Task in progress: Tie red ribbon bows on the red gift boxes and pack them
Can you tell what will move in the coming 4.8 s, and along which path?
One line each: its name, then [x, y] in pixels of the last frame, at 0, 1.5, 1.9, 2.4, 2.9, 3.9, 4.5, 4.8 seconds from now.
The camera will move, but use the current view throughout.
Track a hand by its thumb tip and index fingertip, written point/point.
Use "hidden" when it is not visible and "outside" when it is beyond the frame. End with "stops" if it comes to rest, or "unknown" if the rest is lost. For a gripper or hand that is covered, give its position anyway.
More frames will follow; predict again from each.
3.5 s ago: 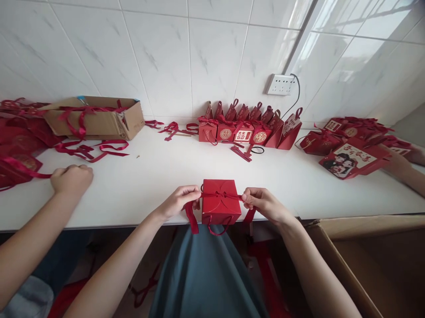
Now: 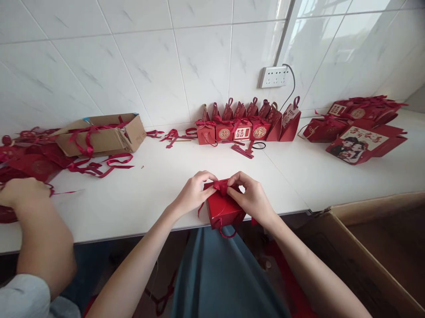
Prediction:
red satin ribbon: [221, 186] [224, 192] [222, 193] [226, 197] stops
left hand: [217, 185]/[218, 185] [223, 190]/[226, 199] [212, 188]/[211, 198] [216, 197]/[215, 203] [213, 201]/[211, 208] [214, 201]/[214, 201] [207, 196]/[206, 207] [204, 196]/[205, 208]
right hand: [228, 187]/[229, 187] [230, 195]/[225, 199] [243, 193]/[234, 194] [245, 200]/[233, 200] [251, 196]/[240, 195] [234, 199]/[252, 211] [235, 192]/[244, 203] [241, 190]/[249, 201]

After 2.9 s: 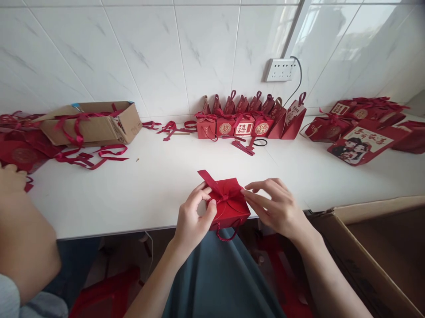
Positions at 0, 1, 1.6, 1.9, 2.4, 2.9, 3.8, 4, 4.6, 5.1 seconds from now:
left hand: [213, 200]/[211, 207] [214, 200]/[214, 200] [206, 194]/[205, 206] [203, 194]/[204, 206] [209, 194]/[209, 198] [222, 198]/[227, 198] [221, 199]/[226, 201] [222, 199]/[227, 200] [223, 197]/[235, 188] [210, 194]/[197, 213]
right hand: [254, 197]/[243, 195] [237, 198]/[254, 212] [238, 191]/[245, 203] [244, 189]/[250, 201] [235, 177]/[238, 184] [211, 185]/[205, 187] [220, 167]/[221, 171] [240, 178]/[239, 188] [227, 166]/[231, 166] [238, 198]/[254, 216]

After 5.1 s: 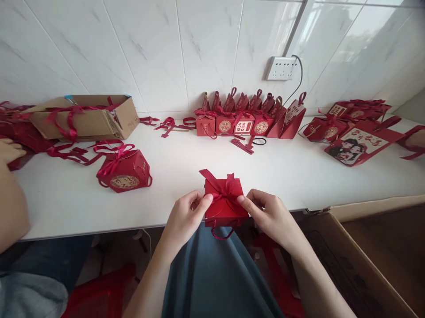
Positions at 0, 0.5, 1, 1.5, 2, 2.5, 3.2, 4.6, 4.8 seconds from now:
red gift box with cord handles: [224, 202] [226, 202] [228, 202] [238, 195] [237, 193] [244, 193] [239, 196] [243, 199] [248, 204]
red satin ribbon: [224, 193] [225, 194] [228, 194] [237, 186] [239, 185] [245, 186] [239, 185] [244, 197] [250, 203]
left hand: [210, 192]/[197, 211] [208, 194]/[200, 207] [204, 191]/[200, 205] [172, 187]/[183, 190] [224, 188]/[219, 177] [240, 188]/[249, 182] [218, 178]/[216, 176] [244, 212]/[243, 217] [261, 231]/[260, 238]
right hand: [238, 196]/[253, 214] [243, 189]/[253, 203] [256, 199]/[255, 202] [279, 180]/[275, 178] [269, 189]/[259, 187] [262, 188]/[263, 191] [280, 199]/[280, 203] [243, 217]/[264, 175] [249, 217]/[274, 179]

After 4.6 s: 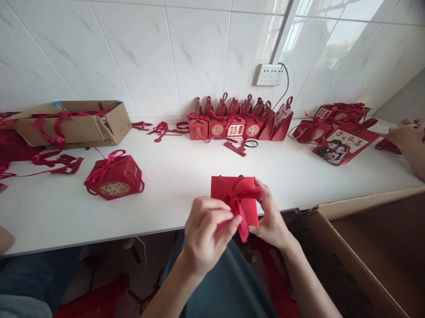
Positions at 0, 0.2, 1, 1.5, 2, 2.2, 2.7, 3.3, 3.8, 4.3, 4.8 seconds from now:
red gift box with cord handles: [234, 201] [237, 207] [245, 205] [237, 210] [239, 209] [239, 210] [242, 210] [243, 208] [243, 210] [245, 213] [250, 213]
red satin ribbon: [234, 200] [240, 205] [247, 203] [240, 208] [242, 208] [242, 209] [245, 209] [247, 208] [246, 208] [251, 214] [256, 214]
left hand: [234, 215]/[232, 219] [250, 232]/[249, 239] [246, 225]/[248, 233] [245, 234]/[242, 240] [247, 234]/[245, 239] [248, 235]/[244, 239] [251, 237]/[246, 241] [254, 234]/[252, 240] [254, 235]/[247, 238] [263, 254]/[262, 268] [267, 259]/[271, 272]
right hand: [235, 220]/[253, 177] [240, 220]/[262, 181] [243, 224]/[268, 180] [242, 233]/[262, 185] [240, 230]/[264, 184] [241, 230]/[264, 185] [242, 230]/[266, 185] [247, 229]/[271, 187] [247, 230]/[269, 187] [248, 230]/[276, 189] [250, 232]/[282, 188]

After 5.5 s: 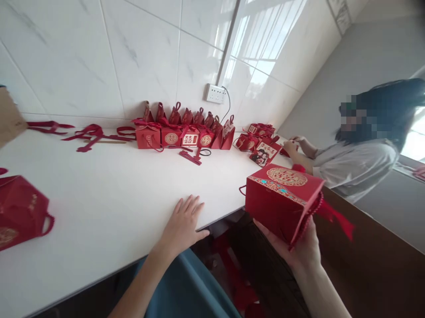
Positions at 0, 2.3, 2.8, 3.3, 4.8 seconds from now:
red gift box with gold emblem: [17, 212] [17, 212] [17, 212] [78, 209] [161, 217]
red satin ribbon: outside outside outside [69, 190] [158, 204]
left hand: [209, 225]/[207, 202] [210, 233]/[208, 206] [107, 215]/[84, 203] [87, 218]/[10, 201] outside

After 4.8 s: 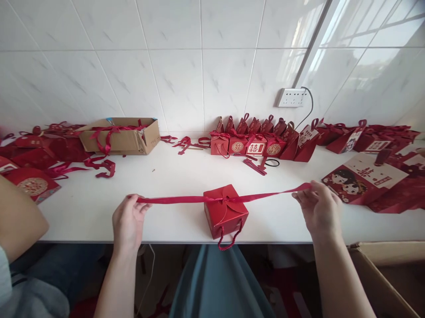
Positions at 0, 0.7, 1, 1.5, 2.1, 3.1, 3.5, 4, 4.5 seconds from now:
red gift box with gold emblem: [225, 212] [228, 216] [228, 215] [229, 216] [228, 215] [229, 216] [229, 214] [227, 214] [231, 222]
red satin ribbon: [224, 200] [226, 201] [226, 201] [229, 201] [228, 201] [228, 199] [235, 198] [225, 190] [220, 198]
left hand: [137, 194]/[133, 202] [219, 203]/[222, 202] [220, 203]/[222, 205] [222, 201]/[224, 205] [219, 200]/[221, 202] [222, 201]/[224, 203] [222, 199]/[225, 200] [216, 183]/[217, 186] [198, 178]/[196, 172]
right hand: [312, 183]/[317, 194] [234, 196]/[227, 202] [232, 200]/[229, 207] [235, 202]/[236, 204] [235, 202]/[233, 203] [231, 202]/[235, 205] [248, 189]/[259, 198] [233, 203]/[235, 204] [286, 164]/[282, 173]

